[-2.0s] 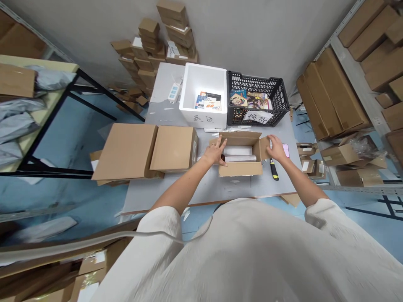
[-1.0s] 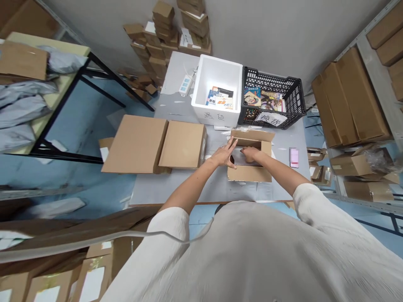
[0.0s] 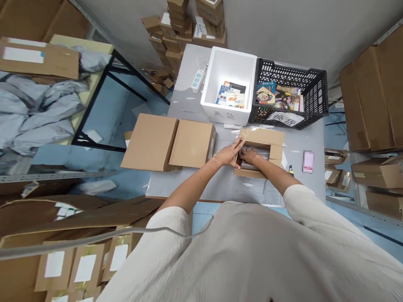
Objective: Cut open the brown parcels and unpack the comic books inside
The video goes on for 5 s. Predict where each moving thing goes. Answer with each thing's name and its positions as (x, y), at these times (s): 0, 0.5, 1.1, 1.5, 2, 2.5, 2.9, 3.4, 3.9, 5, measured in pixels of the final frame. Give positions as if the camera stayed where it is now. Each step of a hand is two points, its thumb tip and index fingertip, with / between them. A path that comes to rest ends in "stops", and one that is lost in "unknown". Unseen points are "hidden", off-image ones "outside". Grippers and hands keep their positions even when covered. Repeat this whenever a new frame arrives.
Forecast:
dark-covered book: hidden hidden hidden hidden hidden hidden (246, 157) (278, 135) (290, 153) (284, 161)
white foam wrapping sheet: (260, 156) (256, 156) (257, 157) (250, 159) (251, 152) (251, 154) (267, 153) (300, 139) (299, 157) (286, 169)
left hand: (241, 171)/(244, 139) (240, 173)/(247, 142) (240, 174)/(247, 143) (240, 173)/(247, 142) (241, 170)/(246, 140) (242, 169)/(245, 139) (241, 168)/(244, 137) (238, 166)/(243, 138) (237, 167)/(241, 139) (235, 158)/(234, 138)
right hand: (244, 163)/(240, 159) (247, 168)/(245, 166) (251, 167)/(247, 166) (251, 161)/(249, 158) (253, 153)/(251, 151) (252, 155)/(249, 153) (257, 158)/(253, 158) (300, 156)/(295, 153) (292, 168)/(287, 163) (280, 168)/(276, 158)

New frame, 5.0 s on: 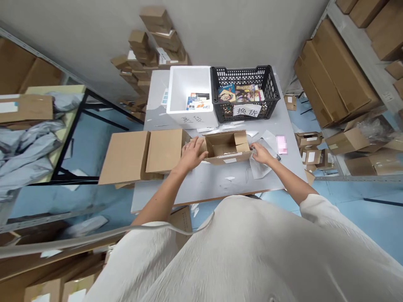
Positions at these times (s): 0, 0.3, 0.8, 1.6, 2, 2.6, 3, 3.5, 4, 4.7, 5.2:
open cardboard box: (225, 148) (224, 148) (226, 147) (210, 132) (211, 130) (206, 131) stops
white foam wrapping sheet: (263, 156) (261, 157) (261, 157) (261, 157) (261, 157) (259, 156) (260, 155) (256, 164) (245, 154) (240, 163) (239, 166)
left hand: (207, 154)/(203, 137) (201, 158)/(185, 140) (212, 156)/(200, 139) (198, 140)/(188, 124) (203, 140)/(199, 123) (244, 153)/(246, 144) (252, 165)/(255, 158) (250, 161)/(250, 154) (240, 149)/(240, 148) (231, 157)/(233, 154) (231, 159)/(232, 157)
right hand: (254, 155)/(248, 147) (245, 154)/(246, 137) (244, 150)/(246, 140) (227, 137)/(229, 125) (233, 136)/(237, 125) (263, 149)/(263, 144) (259, 166)/(260, 158) (251, 155)/(251, 151) (246, 150)/(247, 146) (251, 163)/(251, 160) (254, 165)/(253, 163)

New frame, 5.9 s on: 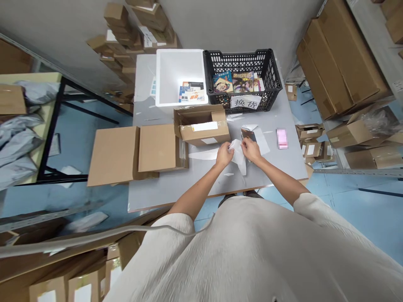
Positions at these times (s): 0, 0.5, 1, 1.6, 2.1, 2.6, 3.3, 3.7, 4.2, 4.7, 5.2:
dark-covered book: (251, 139) (251, 139) (238, 145) (243, 143) (251, 140) (250, 147) stops
white foam wrapping sheet: (239, 156) (236, 154) (231, 154) (235, 153) (237, 150) (232, 141) (203, 120) (213, 126) (203, 109) (203, 120) (207, 123)
left hand: (232, 150)/(232, 146) (232, 149)/(233, 146) (227, 153)/(228, 151) (227, 150)/(226, 149) (228, 148)/(228, 146) (219, 140)/(215, 140) (191, 127)/(192, 123) (198, 128)/(204, 125) (201, 122)/(204, 120) (201, 124)/(205, 123) (205, 133)/(206, 125)
right hand: (242, 144)/(240, 145) (240, 144)/(238, 145) (233, 154)/(237, 150) (249, 146)/(249, 147) (253, 147)/(253, 147) (247, 144)/(249, 146) (216, 134)/(216, 131) (218, 141)/(217, 136) (208, 128)/(205, 119) (212, 134)/(210, 128) (213, 123)/(209, 120)

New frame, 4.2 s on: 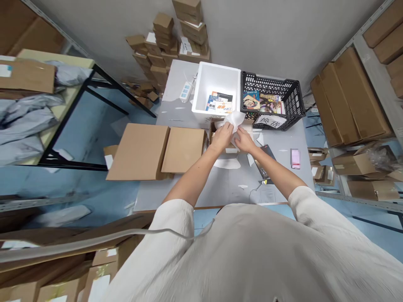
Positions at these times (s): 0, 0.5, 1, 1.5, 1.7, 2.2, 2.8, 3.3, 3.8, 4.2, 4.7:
dark-covered book: (266, 163) (266, 163) (266, 163) (266, 163) (266, 163) (264, 162) (261, 163) (262, 162) (264, 162) (266, 153) (267, 160)
white foam wrapping sheet: (235, 122) (231, 131) (235, 134) (235, 128) stops
left hand: (231, 133)/(232, 132) (228, 135)/(230, 134) (229, 143)/(231, 135) (239, 143)/(245, 137) (250, 151)/(255, 146) (257, 173)/(259, 167) (259, 176)/(259, 171) (260, 182)/(260, 172) (262, 173)/(262, 168) (267, 160)/(269, 162) (262, 162)/(260, 164)
right hand: (235, 139)/(232, 131) (237, 145)/(235, 139) (241, 136)/(236, 132) (253, 141)/(249, 133) (264, 146)/(260, 141) (273, 166)/(270, 161) (270, 169)/(268, 165) (267, 167)/(268, 165) (270, 164)/(272, 163) (268, 162)/(268, 160) (273, 164)/(273, 163)

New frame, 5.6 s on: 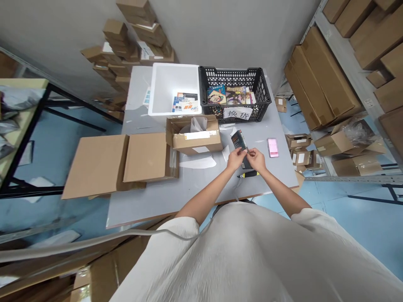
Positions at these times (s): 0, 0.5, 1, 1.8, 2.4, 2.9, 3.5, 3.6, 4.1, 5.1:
open cardboard box: (195, 135) (195, 135) (195, 135) (195, 135) (195, 135) (195, 135) (201, 136) (201, 135) (205, 134) (255, 131)
dark-covered book: (241, 147) (240, 150) (237, 137) (224, 114) (192, 108) (183, 101) stops
left hand: (247, 150)/(244, 149) (235, 148)/(234, 147) (228, 136)/(228, 137) (216, 130)/(212, 134) (174, 120)/(171, 122) (169, 130)/(168, 126) (184, 147)/(184, 142) (185, 148)/(185, 142) (183, 148)/(186, 141) (234, 141)/(238, 133)
right hand: (245, 153)/(248, 154) (250, 157)/(251, 150) (249, 150)/(252, 149) (232, 125)/(237, 127) (193, 111)/(201, 114) (205, 116)/(207, 115) (219, 138)/(222, 137) (220, 138)/(222, 136) (225, 138)/(226, 132) (276, 146)/(273, 142)

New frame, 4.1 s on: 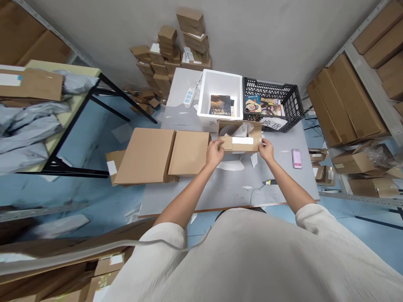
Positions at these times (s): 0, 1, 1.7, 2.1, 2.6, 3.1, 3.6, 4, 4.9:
open cardboard box: (240, 138) (285, 141) (333, 163) (322, 161) (322, 161) (322, 161) (322, 161) hidden hidden
smaller sealed brown parcel: (189, 153) (189, 153) (189, 153) (189, 153) (189, 153) (189, 153) (189, 153) (194, 152) (204, 154)
left hand: (222, 148)/(224, 142) (270, 148)/(273, 141) (324, 163)/(331, 155) (314, 171)/(319, 165) (300, 170)/(303, 166) (279, 167)/(283, 162) (242, 167)/(246, 161) (203, 173)/(205, 162) (202, 175)/(201, 164)
right hand: (259, 144)/(259, 139) (306, 157)/(303, 153) (353, 187)/(353, 182) (336, 183)/(335, 178) (317, 177)/(313, 173) (297, 171)/(293, 168) (260, 166)/(256, 164) (222, 171)/(218, 169) (221, 168)/(218, 162)

